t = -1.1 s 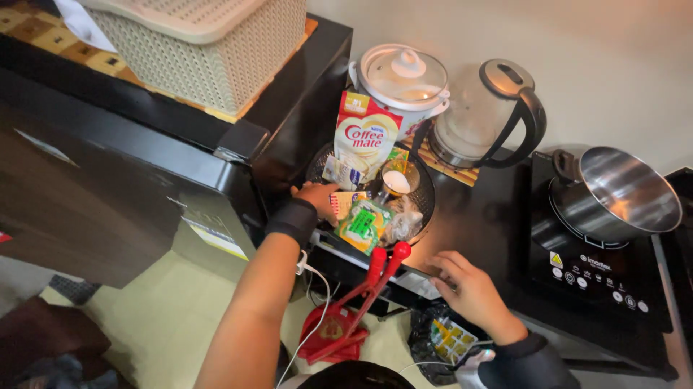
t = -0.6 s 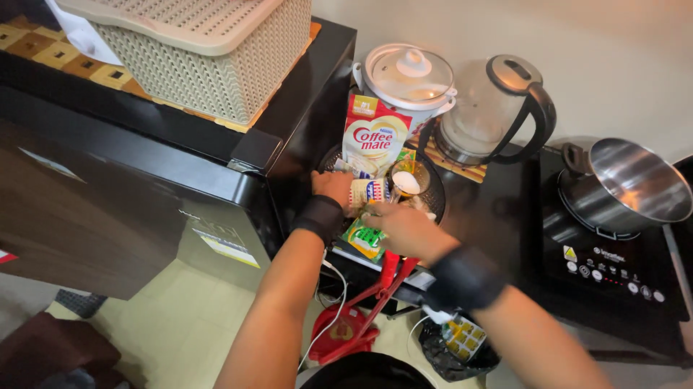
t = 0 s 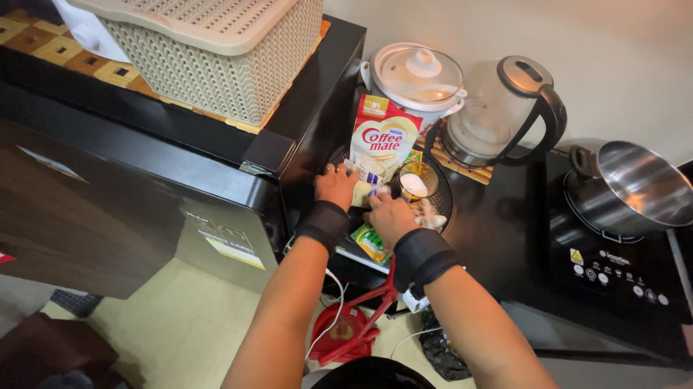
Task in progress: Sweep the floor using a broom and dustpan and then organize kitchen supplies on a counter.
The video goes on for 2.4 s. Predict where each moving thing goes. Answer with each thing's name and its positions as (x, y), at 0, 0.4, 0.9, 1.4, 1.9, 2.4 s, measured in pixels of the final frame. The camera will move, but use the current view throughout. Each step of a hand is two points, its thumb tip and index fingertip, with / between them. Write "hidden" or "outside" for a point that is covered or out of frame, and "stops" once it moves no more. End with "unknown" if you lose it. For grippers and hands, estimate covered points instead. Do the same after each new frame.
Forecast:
green and yellow seasoning packet: (371, 240) (393, 165) (370, 162) (392, 158) stops
cracker packet with blue label: (366, 194) (371, 196) (372, 195) (387, 195) (395, 188) (393, 175)
left hand: (349, 184)/(353, 175) (352, 180)/(353, 174) (347, 180)/(345, 177) (364, 176)/(365, 170) (401, 217)/(409, 212) (391, 219)/(392, 209)
right hand: (389, 243)/(373, 222) (402, 176)/(408, 158) (385, 164)/(383, 148) (396, 160)/(387, 142) (501, 212)/(498, 199) (476, 222)/(468, 209)

